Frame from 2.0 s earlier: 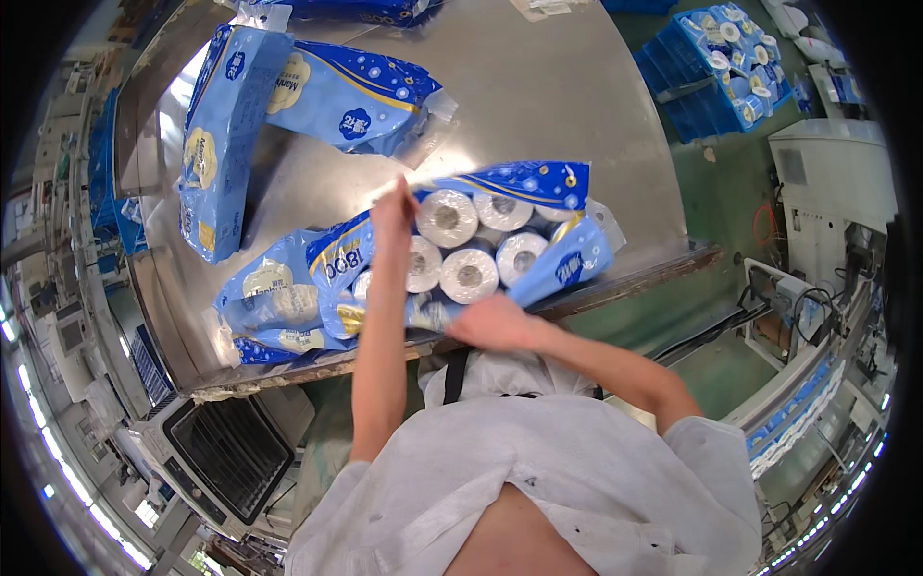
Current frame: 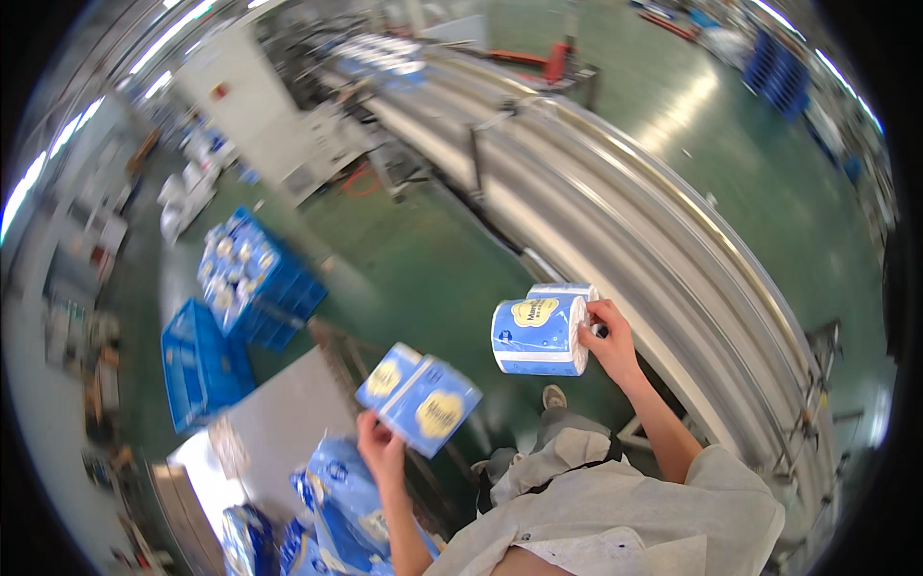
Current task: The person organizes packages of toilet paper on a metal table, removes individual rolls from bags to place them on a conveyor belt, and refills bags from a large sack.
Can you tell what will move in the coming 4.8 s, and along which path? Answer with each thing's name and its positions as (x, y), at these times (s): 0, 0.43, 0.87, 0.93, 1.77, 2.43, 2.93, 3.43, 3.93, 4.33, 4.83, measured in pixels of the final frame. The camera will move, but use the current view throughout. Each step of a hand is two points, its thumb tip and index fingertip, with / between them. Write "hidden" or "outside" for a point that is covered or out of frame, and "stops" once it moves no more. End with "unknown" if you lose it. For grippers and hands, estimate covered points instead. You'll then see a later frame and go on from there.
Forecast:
blue toilet paper bag: (353, 504) (353, 504) (353, 504) (353, 504) (383, 540) (384, 544) (381, 548) (383, 559) (388, 548) (393, 548) (380, 559)
pair of wrapped toilet rolls: (418, 396) (664, 231) (601, 196) (601, 196) hidden hidden hidden hidden hidden hidden hidden
pair of wrapped toilet rolls: (545, 328) (778, 282) (670, 208) (670, 208) hidden hidden hidden hidden hidden hidden hidden
pair of wrapped toilet rolls: hidden hidden hidden hidden hidden (344, 522) (358, 528) (372, 538) (379, 541) stops
left hand: (402, 430)/(384, 418) (667, 244)/(655, 226) (603, 290)/(599, 267) (566, 314)/(561, 292) (448, 552)/(437, 557) (446, 551)/(436, 543) outside (442, 572)/(436, 573) outside outside outside
right hand: (576, 330)/(580, 311) (770, 290)/(781, 295) (650, 238)/(656, 224) (602, 244)/(602, 231) (395, 506)/(385, 512) (377, 489)/(352, 485) (392, 490)/(373, 488) (406, 498)/(386, 497) (413, 506)/(394, 507) (413, 510)/(394, 508) (407, 512)/(388, 509)

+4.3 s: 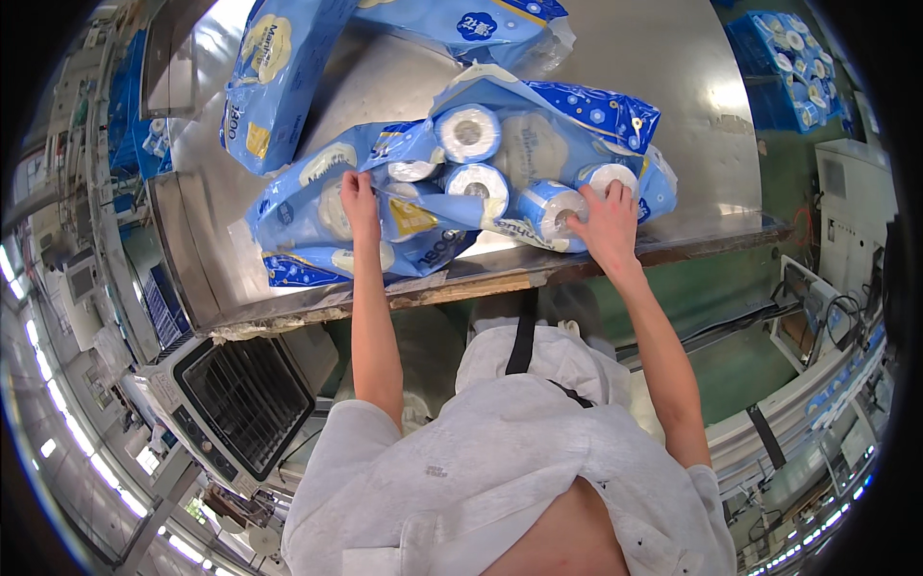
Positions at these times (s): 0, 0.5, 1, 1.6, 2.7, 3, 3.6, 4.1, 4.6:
blue toilet paper bag: (519, 158) (522, 153) (544, 157) (544, 157) (544, 157) (544, 157) (544, 157) (544, 157) (533, 181)
pair of wrapped toilet rolls: (580, 202) (575, 189) (582, 190) (581, 191) (685, 483) (603, 560) (521, 554) (619, 549) hidden
pair of wrapped toilet rolls: (444, 179) (444, 179) (467, 172) (475, 177) (710, 327) (678, 534) (659, 507) (740, 499) hidden
wrapped toilet roll: (469, 134) (469, 134) (469, 134) (469, 134) hidden hidden hidden hidden (493, 128)
left hand: (365, 173)/(369, 174) (447, 172)/(441, 156) (434, 163)/(437, 144) (461, 174)/(440, 154) (670, 229)/(678, 217) (695, 489)/(709, 486) (660, 487)/(672, 486) (657, 352)/(677, 345) (480, 250)/(465, 251)
right hand: (575, 216)/(585, 191) (571, 202)/(581, 176) (563, 203)/(573, 179) (552, 195)/(565, 176) (653, 463)/(667, 450) (580, 546)/(581, 547) (518, 546)/(507, 550) (687, 466)/(697, 462) (508, 170)/(492, 150)

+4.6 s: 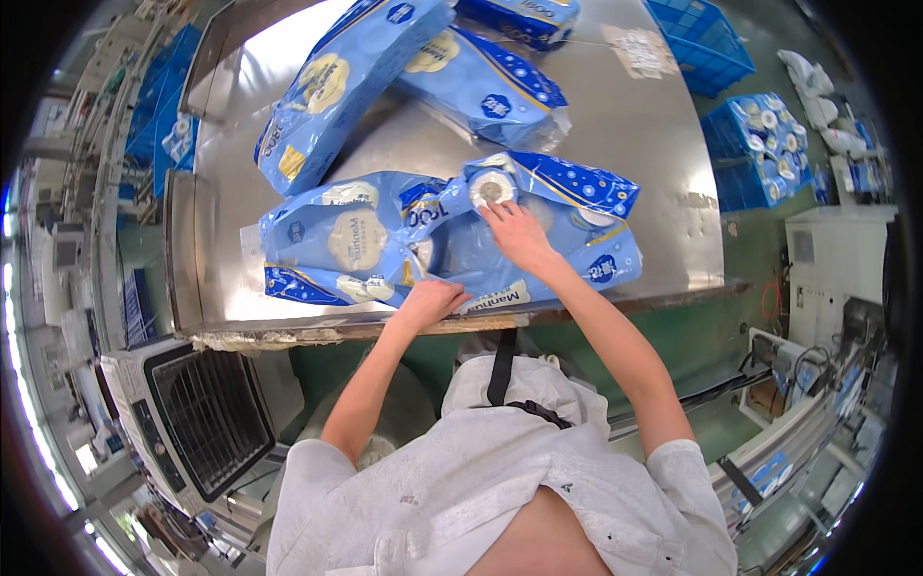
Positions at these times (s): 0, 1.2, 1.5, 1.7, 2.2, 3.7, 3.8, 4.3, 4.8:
blue toilet paper bag: (519, 238) (541, 224) stops
wrapped toilet roll: (492, 189) (675, 219) (682, 230) (678, 220) (684, 230) stops
wrapped toilet roll: hidden (414, 258) (432, 260) (437, 256) (455, 251) (703, 421) (692, 469) (628, 539) (664, 509)
wrapped toilet roll: hidden hidden hidden hidden hidden (646, 566) outside outside (702, 564)
left hand: (466, 295)/(453, 295) (398, 265)/(395, 245) (427, 264)/(417, 242) (435, 265)/(420, 249) (447, 262)/(456, 237) (698, 424)/(704, 413) (692, 471)/(708, 455) (639, 532)/(651, 534) (623, 531)/(695, 483)
right hand: (499, 227)/(488, 208) (710, 225)/(700, 221) (701, 220)/(711, 224) (710, 217)/(701, 218) (604, 236)/(609, 227) (618, 573)/(628, 547) outside (575, 555)/outside (614, 519)/(691, 489)

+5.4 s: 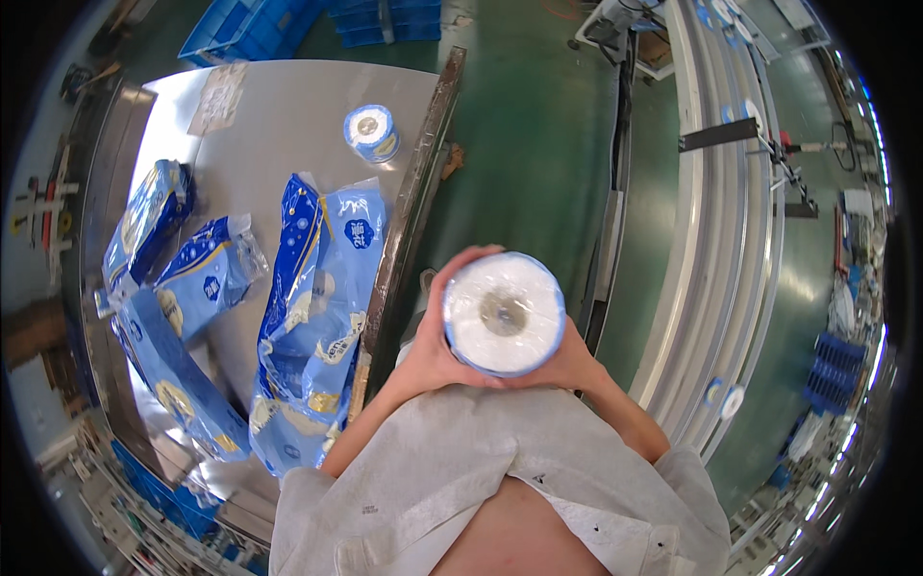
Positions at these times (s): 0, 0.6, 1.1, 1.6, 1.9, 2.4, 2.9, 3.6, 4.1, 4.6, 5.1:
blue toilet paper bag: (320, 288) (320, 288) (320, 288) (320, 288) (323, 303) (333, 340) (302, 377) (329, 335) (310, 471) (314, 496) (314, 496)
blue toilet paper bag: (176, 377) (176, 377) (176, 377) (176, 377) (176, 377) (176, 377) (176, 377) (176, 377) (176, 377) (223, 406) (300, 413)
empty blue plastic bag: (288, 432) (288, 432) (288, 432) (288, 432) (288, 432) (288, 432) (288, 432) (288, 432) (332, 509) hidden hidden
wrapped toilet roll: (371, 132) (371, 132) (371, 132) (371, 132) (370, 142) (155, 196) hidden hidden hidden hidden hidden
wrapped toilet roll: (503, 314) (562, 235) (730, 284) (753, 279) (753, 279) hidden hidden hidden hidden hidden hidden
left hand: (510, 383)/(476, 252) (553, 279)/(518, 226) (659, 292)/(660, 234) (463, 288)/(440, 261) (372, 328)/(345, 322) (375, 383)/(369, 385) (307, 442)/(296, 444) (362, 394)/(353, 383) (328, 518)/(313, 513) (293, 485)/(286, 489) (303, 479)/(304, 469)
right hand: (500, 385)/(517, 275) (556, 302)/(613, 223) (712, 305)/(749, 303) (711, 230)/(731, 220) (404, 156)/(377, 122) (164, 206)/(136, 157) (154, 569)/(140, 566) (370, 390)/(364, 376) (215, 388)/(221, 347) (241, 407)/(252, 373) (307, 478)/(296, 480)

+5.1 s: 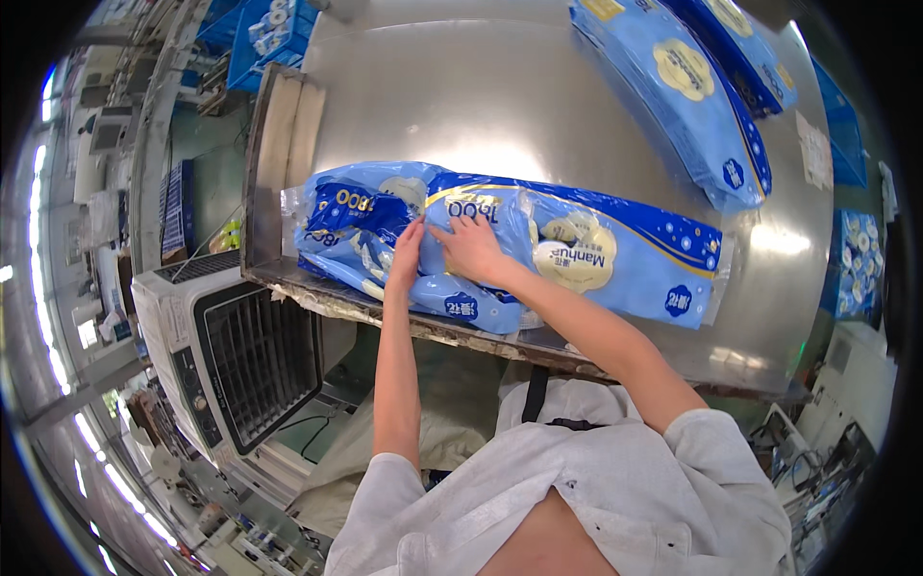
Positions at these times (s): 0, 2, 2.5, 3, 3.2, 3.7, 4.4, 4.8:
blue toilet paper bag: (570, 252) (594, 282) (623, 290) (621, 272) (625, 272) (617, 278) (618, 254) (618, 254)
pair of wrapped toilet rolls: hidden hidden hidden (680, 295) (680, 295) (680, 314) (651, 318) (691, 397)
wrapped toilet roll: hidden hidden hidden (624, 291) (624, 291) (624, 291) (580, 296) (672, 395)
left hand: (418, 224)/(426, 219) (611, 297)/(593, 285) (614, 338)/(611, 325) (574, 348)/(573, 344) (562, 328)/(555, 326) (602, 363)/(613, 345) (575, 290)/(584, 282) (551, 249)/(561, 245)
right hand: (446, 248)/(432, 227) (612, 270)/(598, 267) (654, 286)/(660, 246) (688, 197)/(686, 193) (695, 212)/(695, 201) (645, 308)/(668, 297) (660, 346)/(682, 330) (682, 440)/(707, 433)

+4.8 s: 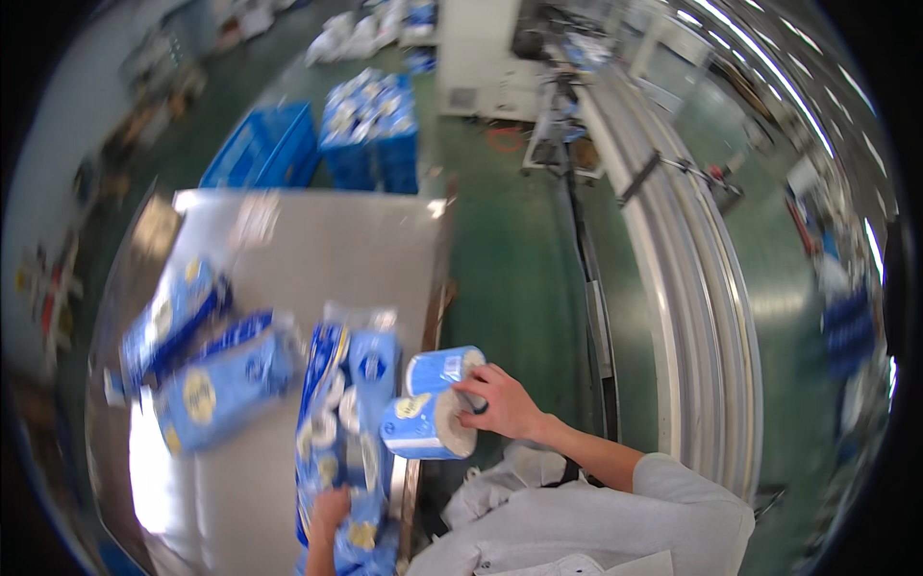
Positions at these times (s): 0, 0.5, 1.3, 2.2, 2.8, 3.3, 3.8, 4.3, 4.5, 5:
blue toilet paper bag: (346, 432) (346, 432) (346, 432) (360, 453) (349, 413) (349, 413) (349, 413) (349, 413) (349, 413) (350, 444)
pair of wrapped toilet rolls: (433, 403) (671, 338) (729, 365) hidden hidden hidden hidden hidden hidden hidden
wrapped toilet roll: (444, 412) (554, 273) (718, 316) hidden hidden hidden hidden hidden hidden hidden
pair of wrapped toilet rolls: hidden hidden hidden (358, 380) (353, 397) (630, 332) (761, 428) (755, 386) (755, 386) hidden
wrapped toilet roll: (319, 420) (319, 420) (319, 420) (319, 420) (334, 418) (320, 386) (754, 341) (748, 341) (748, 341) hidden
left hand: (347, 500)/(345, 491) (545, 273)/(536, 267) (688, 329)/(695, 312) (421, 435)/(417, 422) (352, 432)/(341, 412) (309, 395)/(295, 384) (743, 354)/(756, 345) (713, 379)/(724, 367) (601, 350)/(608, 339) (407, 430)/(402, 423)
right hand: (462, 420)/(457, 386) (692, 357)/(703, 347) (720, 355)/(726, 354) (370, 392)/(336, 389) (374, 416)/(349, 402) (634, 361)/(641, 336) (754, 435)/(758, 444) (730, 378)/(740, 376) (633, 359)/(628, 340) (415, 366)/(395, 364)

